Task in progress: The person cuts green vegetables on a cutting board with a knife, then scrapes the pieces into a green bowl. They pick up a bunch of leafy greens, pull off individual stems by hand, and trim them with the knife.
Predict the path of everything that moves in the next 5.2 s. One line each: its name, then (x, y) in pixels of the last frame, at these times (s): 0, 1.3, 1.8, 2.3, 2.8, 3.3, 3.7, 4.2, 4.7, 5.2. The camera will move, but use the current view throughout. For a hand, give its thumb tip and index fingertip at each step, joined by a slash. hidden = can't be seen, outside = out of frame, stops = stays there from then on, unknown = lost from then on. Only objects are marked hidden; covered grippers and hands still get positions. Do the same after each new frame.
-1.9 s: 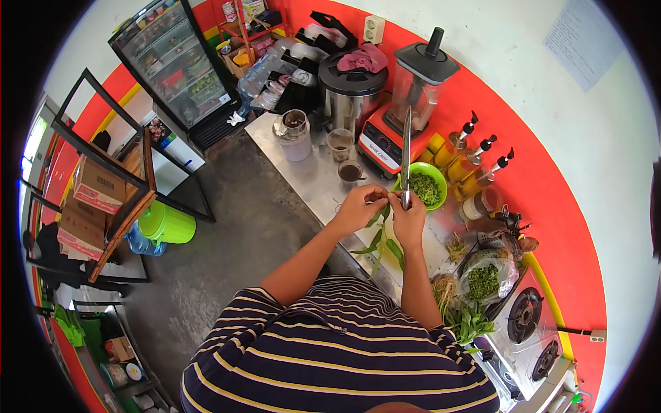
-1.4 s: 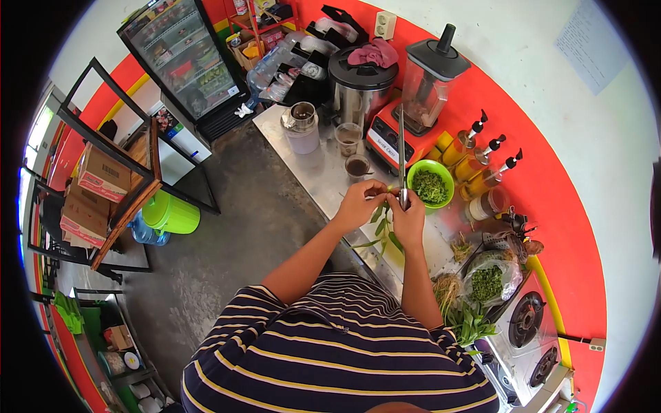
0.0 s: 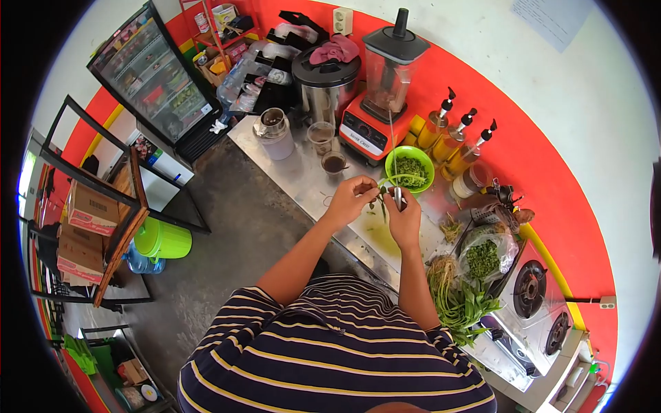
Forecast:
kitchen knife: (395, 165) (371, 176) (370, 171) (374, 170) (400, 186) (396, 194) (394, 191) (398, 177) (380, 179) (409, 179)
leafy green stem: (383, 190) (382, 191) (378, 184) (380, 187) (373, 199) (347, 192) (356, 176) (386, 199) (378, 203) (351, 195)
left hand: (377, 190)/(377, 186) (375, 193)/(378, 183) (373, 184)/(375, 179) (375, 187)/(379, 182) (367, 197)/(372, 192) (343, 188)/(349, 181) (351, 176)/(355, 169) (384, 188)/(388, 184) (378, 191)/(380, 187) (351, 185)/(353, 181)
right hand: (385, 193)/(387, 192) (377, 203)/(384, 186) (375, 198)/(380, 184) (377, 199)/(384, 186) (396, 202)/(401, 192) (392, 204)/(395, 202) (393, 207)/(403, 203) (400, 205)/(404, 189) (385, 201)/(389, 191) (403, 200)/(401, 196)

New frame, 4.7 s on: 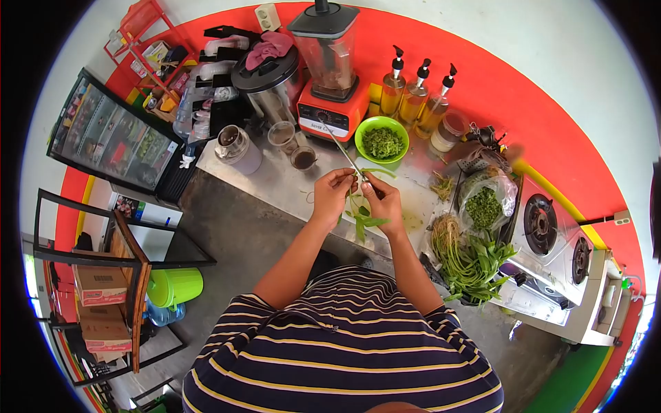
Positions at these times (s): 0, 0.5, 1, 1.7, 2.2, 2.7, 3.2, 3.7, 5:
kitchen knife: (350, 161) (382, 151) (374, 163) (394, 152) (417, 141) (381, 149) (356, 155) (354, 155) (353, 183)
leafy green stem: (356, 186) (327, 187) (330, 182) (381, 187) (369, 181) (365, 176) (359, 172) (362, 178) (316, 193)
left hand: (352, 174)/(354, 169) (324, 177)/(325, 172) (326, 180)/(328, 169) (375, 181)/(380, 171) (353, 176)/(357, 169) (347, 173)/(350, 162) (348, 181)/(351, 172) (353, 180)/(353, 174) (306, 195)/(312, 189)
right hand: (362, 182)/(363, 170) (382, 175)/(380, 170) (378, 178)/(373, 178) (381, 186)/(381, 188) (397, 174)/(400, 171) (378, 187)/(381, 178) (376, 183)/(370, 171) (371, 184)/(363, 170) (362, 186)/(358, 200)

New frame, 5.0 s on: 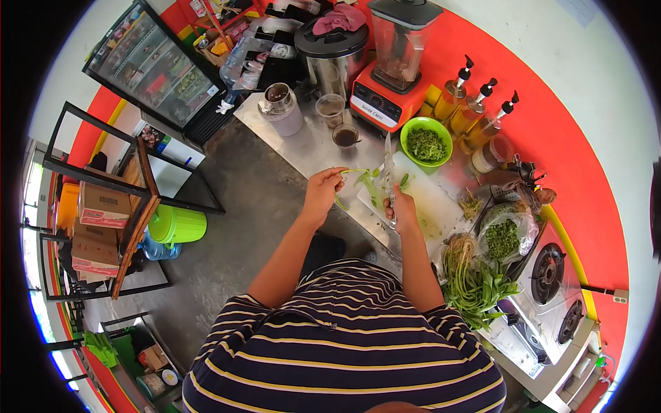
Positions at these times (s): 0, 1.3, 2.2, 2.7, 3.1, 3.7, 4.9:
kitchen knife: (388, 176) (388, 162) (415, 172) (397, 186) (388, 186) (419, 178) (404, 168)
leafy green stem: (351, 173) (401, 177) (389, 184) (352, 186) (343, 180) (396, 169) (391, 176)
left hand: (341, 173)/(349, 169) (395, 162)/(399, 161) (385, 181)/(387, 181) (353, 178)/(359, 177) (343, 172)/(350, 172) (390, 178)/(396, 174) (384, 186)/(389, 183)
right hand: (396, 181)/(388, 193) (403, 191)/(419, 167) (412, 185)/(417, 173) (404, 189)/(394, 198) (396, 187)/(387, 197) (428, 200)/(419, 199) (409, 199)/(427, 184)

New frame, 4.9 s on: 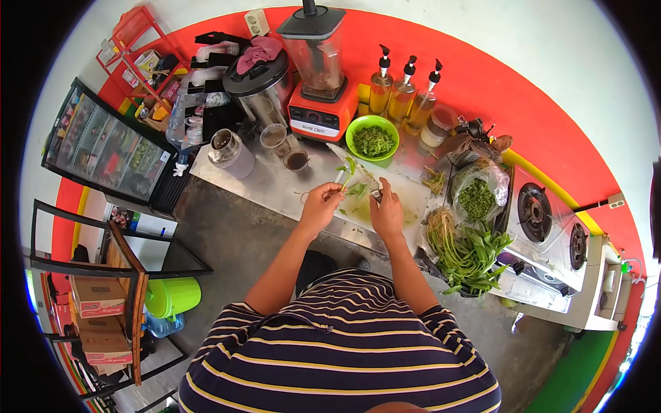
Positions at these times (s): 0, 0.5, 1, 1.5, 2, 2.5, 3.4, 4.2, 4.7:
kitchen knife: (357, 168) (370, 163) (355, 174) (358, 179) (370, 186) (381, 199) (413, 190) (389, 208) (407, 208)
leafy green stem: (346, 180) (353, 174) (358, 188) (318, 204) (315, 200) (315, 201) (387, 202) (383, 205) (352, 200)
left hand: (342, 191)/(347, 187) (346, 181)/(350, 179) (350, 193)/(353, 191) (315, 204)/(318, 202) (311, 200)/(313, 197) (307, 191)/(310, 189) (378, 201)/(378, 199) (365, 209)/(365, 207) (347, 197)/(349, 191)
right hand: (372, 196)/(383, 176) (384, 184)/(378, 179) (367, 193)/(361, 200) (367, 190)/(361, 196) (376, 201)/(369, 208) (375, 211)/(380, 209) (410, 212)/(408, 213) (390, 230)/(398, 234) (410, 232)/(415, 236)

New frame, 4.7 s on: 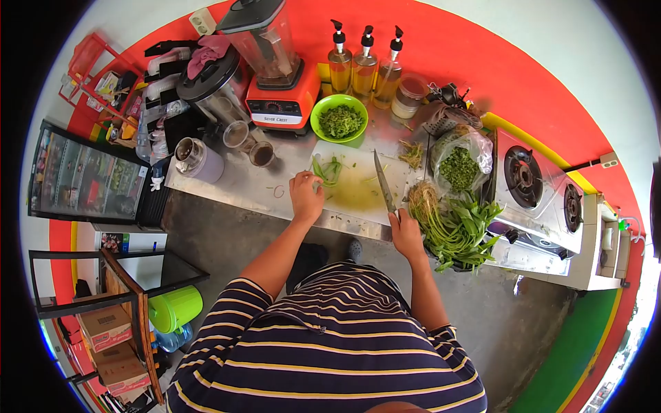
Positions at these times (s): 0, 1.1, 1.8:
kitchen knife: (384, 188) (415, 160) (401, 154)
leafy green stem: (324, 188) (378, 186) (363, 178)
left hand: (320, 185)/(320, 179) (372, 188)/(375, 184) (371, 180)/(376, 185)
right hand: (390, 213)/(397, 216) (406, 191)/(405, 197) (384, 190)/(384, 189)

